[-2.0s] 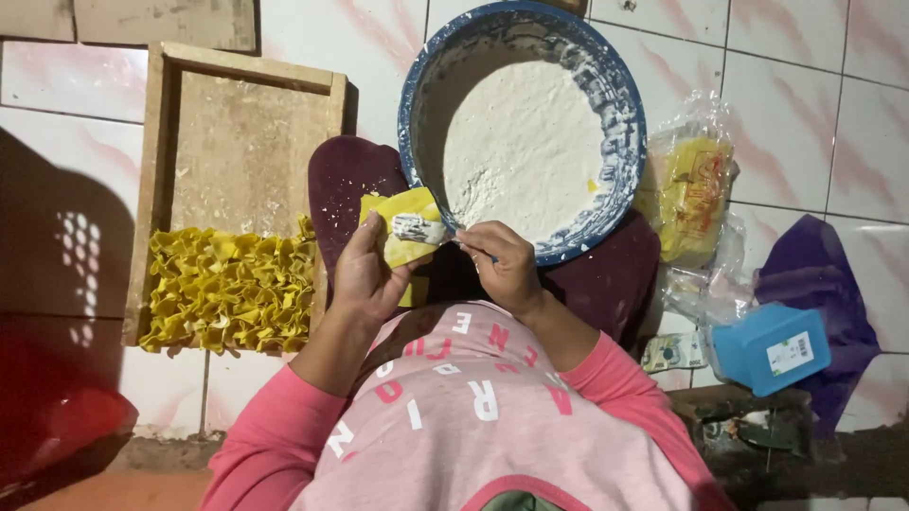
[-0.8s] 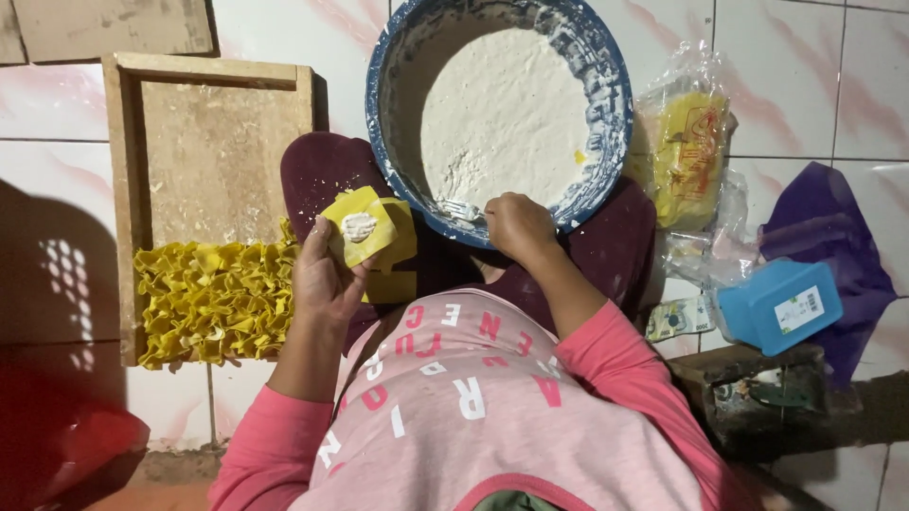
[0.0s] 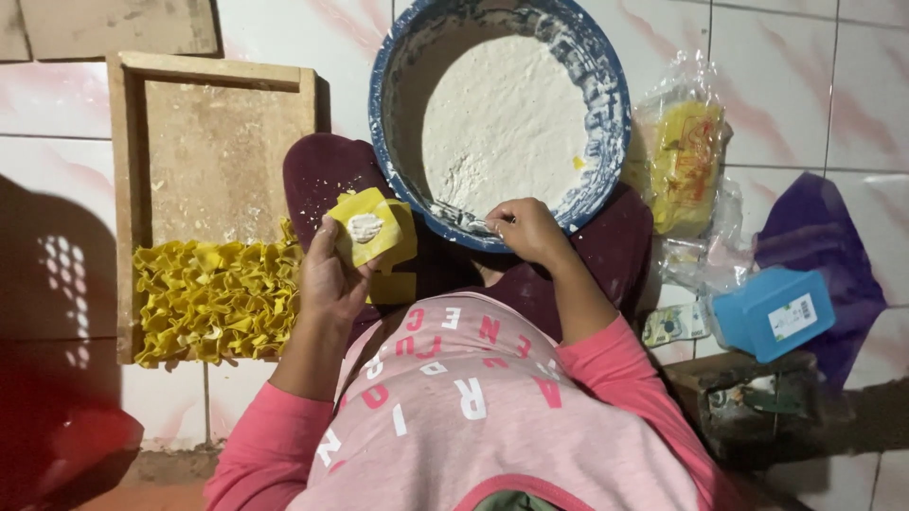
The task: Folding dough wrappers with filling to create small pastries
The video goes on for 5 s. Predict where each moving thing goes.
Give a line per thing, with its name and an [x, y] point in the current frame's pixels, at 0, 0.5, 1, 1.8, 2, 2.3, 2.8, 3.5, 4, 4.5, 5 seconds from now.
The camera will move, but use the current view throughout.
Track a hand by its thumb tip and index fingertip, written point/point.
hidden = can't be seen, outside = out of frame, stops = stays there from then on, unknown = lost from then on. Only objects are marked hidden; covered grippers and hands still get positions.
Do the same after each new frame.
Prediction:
metal fork: [486, 224] [424, 233] [434, 235] [449, 262] [450, 267] [452, 262] [472, 245] [456, 269] [455, 267] [474, 238] [478, 221]
yellow dough wrapper: [364, 227] [390, 228] [406, 237] [419, 262] [418, 264] [414, 268] [431, 248] [424, 255] [421, 255] [425, 248] [434, 250]
left hand: [330, 223]/[346, 221] [356, 218]/[371, 214] [374, 220]/[390, 225] [406, 231]/[434, 243] [407, 230]/[434, 229] [403, 226]/[428, 220] [419, 251]/[430, 235] [428, 257]/[426, 247] [423, 254]/[421, 247] [409, 250]/[415, 244] [421, 252]/[422, 245]
right hand: [492, 223]/[486, 221] [447, 241]/[437, 234] [433, 244]/[428, 229] [433, 256]/[425, 235] [435, 261]/[422, 254] [439, 255]/[425, 253] [432, 250]/[438, 237] [428, 258]/[425, 253] [422, 252]/[421, 250] [449, 244]/[448, 232] [448, 237]/[450, 239]

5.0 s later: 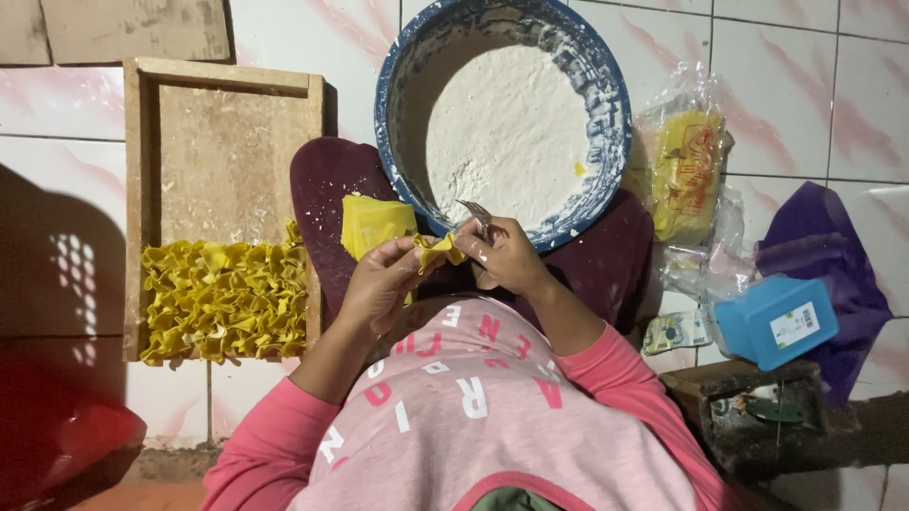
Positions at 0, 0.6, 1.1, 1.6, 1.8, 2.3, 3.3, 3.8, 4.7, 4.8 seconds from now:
metal fork: [481, 221] [450, 216] [454, 232] [441, 239] [472, 214] [459, 208] [463, 206] [466, 203] [438, 224] [436, 227]
yellow dough wrapper: [438, 250] [444, 236] [442, 246] [431, 255] [405, 246] [254, 231] [268, 235] stops
torn yellow dough wrapper: [399, 289] [399, 289] [399, 289] [399, 289] [399, 289] [399, 289] [399, 289] [399, 289] [402, 257] [405, 257]
left hand: [425, 252]/[426, 245] [425, 251]/[430, 225] [435, 260]/[439, 234] [425, 260]/[425, 232] [408, 254]/[407, 224] [275, 228]/[261, 225] [284, 235]/[281, 235] [287, 226]/[279, 210] [389, 244]/[389, 239] [391, 247]/[391, 241]
right hand: [452, 237]/[454, 239] [437, 253]/[453, 236] [452, 241]/[450, 239] [437, 249]/[441, 239] [460, 226]/[461, 220] [473, 215]/[468, 206] [474, 216]/[471, 208] [473, 212]/[473, 206] [438, 236]/[439, 228] [432, 239]/[434, 232]

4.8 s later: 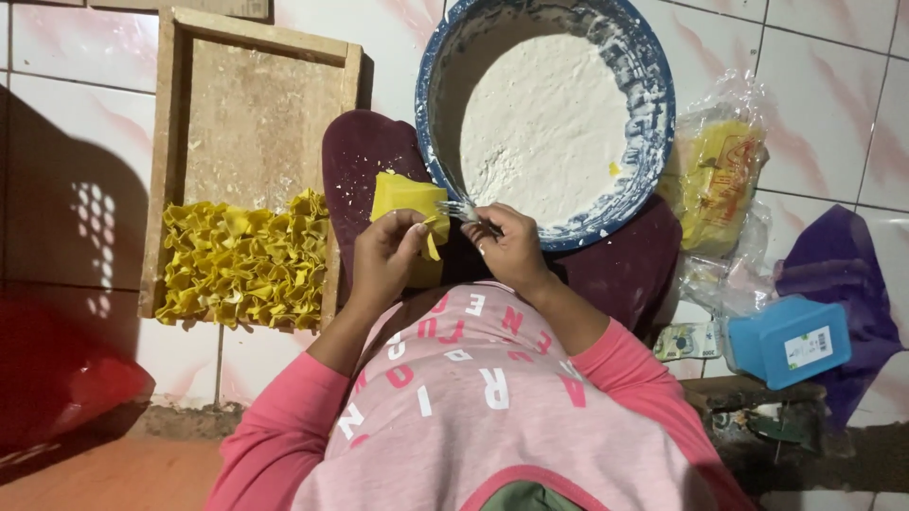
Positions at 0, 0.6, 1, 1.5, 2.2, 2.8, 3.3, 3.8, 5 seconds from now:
metal fork: [470, 214] [481, 214] [483, 216] [490, 203] [489, 205] [490, 207] [486, 216] [463, 218] [457, 216]
torn yellow dough wrapper: [430, 241] [452, 236] [453, 233] [450, 230] [460, 236] [471, 232] [468, 238] [440, 243] [433, 241]
yellow dough strip: [426, 274] [426, 274] [426, 274] [426, 274] [427, 269] [427, 266] [422, 254] [429, 243] hidden
left hand: [424, 230]/[425, 224] [440, 232]/[442, 229] [448, 239]/[444, 226] [439, 235]/[438, 229] [434, 249]/[438, 240] [426, 290]/[423, 283] [410, 242]/[415, 247] [429, 241]/[429, 235] [436, 230]/[432, 219]
right hand: [465, 226]/[468, 219] [464, 230]/[465, 231] [466, 226]/[466, 230] [468, 225]/[468, 223] [460, 241]/[463, 236] [465, 235]/[469, 227] [465, 242]/[471, 195] [450, 251]/[450, 208] [451, 242]/[463, 200]

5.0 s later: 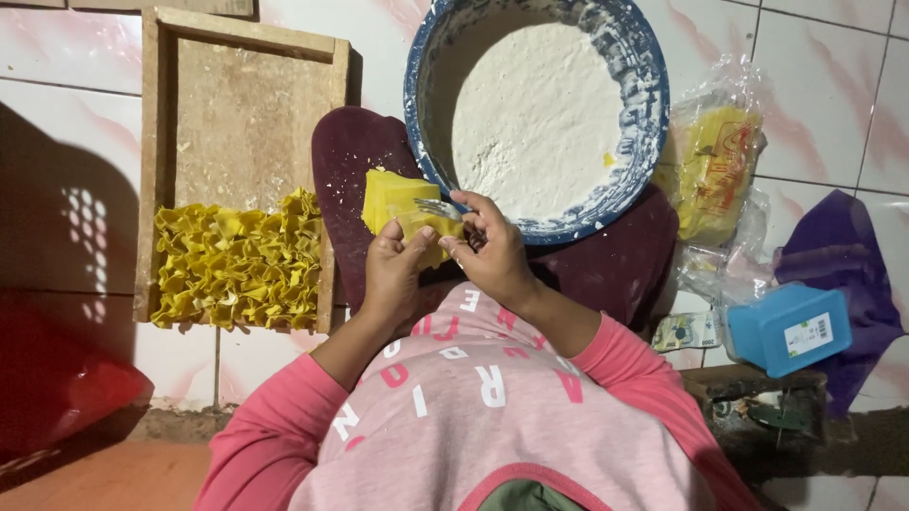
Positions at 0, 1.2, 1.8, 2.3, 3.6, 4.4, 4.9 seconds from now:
metal fork: [452, 212] [459, 221] [518, 198] [509, 202] [504, 196] [487, 191] [454, 204]
torn yellow dough wrapper: [429, 237] [442, 245] [405, 191] [405, 192] [403, 194] [408, 194] [417, 200]
left hand: [431, 226]/[427, 216] [446, 237]/[451, 239] [396, 190]/[401, 185] [397, 188]/[401, 186] [392, 194]/[395, 191] [398, 192]/[401, 193] [389, 192]/[395, 193]
right hand: [446, 239]/[457, 195] [460, 247]/[459, 223] [536, 205]/[522, 197] [525, 206]/[515, 208] [518, 204]/[517, 214] [500, 205]/[494, 195] [469, 215]/[460, 205]

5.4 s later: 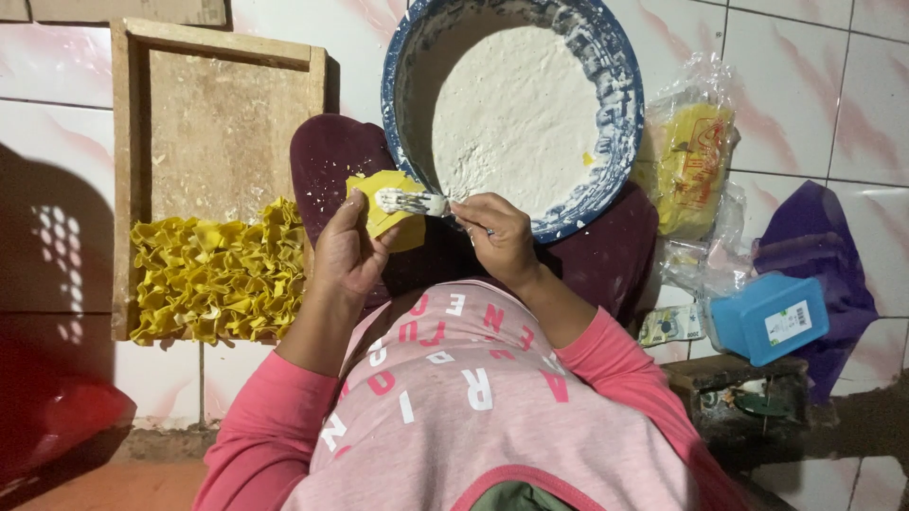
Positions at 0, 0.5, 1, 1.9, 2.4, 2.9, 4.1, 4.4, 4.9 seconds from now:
metal fork: [439, 207] [446, 220] [448, 236] [460, 233] [461, 238] [458, 252] [474, 223] [460, 220] [461, 225]
torn yellow dough wrapper: [393, 203] [409, 215] [435, 222] [421, 238] [432, 242] [431, 239] [441, 231] stops
left hand: [359, 195]/[370, 195] [379, 201]/[390, 209] [412, 209]/[441, 221] [405, 218]/[430, 205] [429, 244]/[434, 230] [436, 246]/[437, 235] [438, 242]/[435, 223] [434, 239]/[440, 214] [436, 243]/[440, 214]
right hand: [457, 216]/[448, 206] [437, 228]/[435, 199] [448, 222]/[437, 223] [453, 242]/[439, 225] [449, 230]/[438, 232] [447, 237]/[431, 236] [454, 236]/[453, 231] [436, 240]/[450, 228] [445, 230]/[450, 228]

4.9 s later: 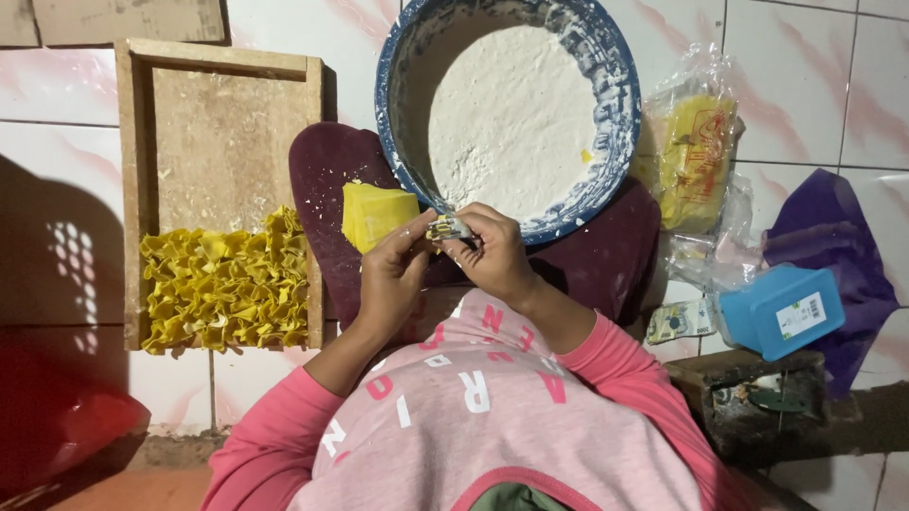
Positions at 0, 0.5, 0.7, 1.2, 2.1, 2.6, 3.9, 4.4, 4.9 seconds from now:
metal fork: [456, 227] [446, 238] [477, 217] [463, 207] [462, 210] [478, 203] [482, 193] [480, 188] [504, 191]
torn yellow dough wrapper: [440, 233] [428, 242] [414, 240] [282, 222] [255, 224] stops
yellow dough wrapper: hidden hidden hidden [384, 220] [384, 220] [384, 220] [384, 216] [369, 208] [394, 207]
left hand: [432, 245]/[434, 217] [427, 257]/[434, 219] [428, 251]/[416, 227] [295, 227]/[281, 226] [257, 222]/[250, 226] [254, 224]/[249, 218] [415, 244]/[412, 242] [350, 209]/[353, 215] [375, 201]/[369, 212]
right hand: [440, 233]/[446, 231] [435, 243]/[440, 235] [463, 218]/[465, 214] [467, 211]/[463, 200] [469, 210]/[465, 203] [480, 205]/[474, 191] [493, 205]/[488, 196] [498, 204]/[487, 192] [508, 188]/[498, 178]

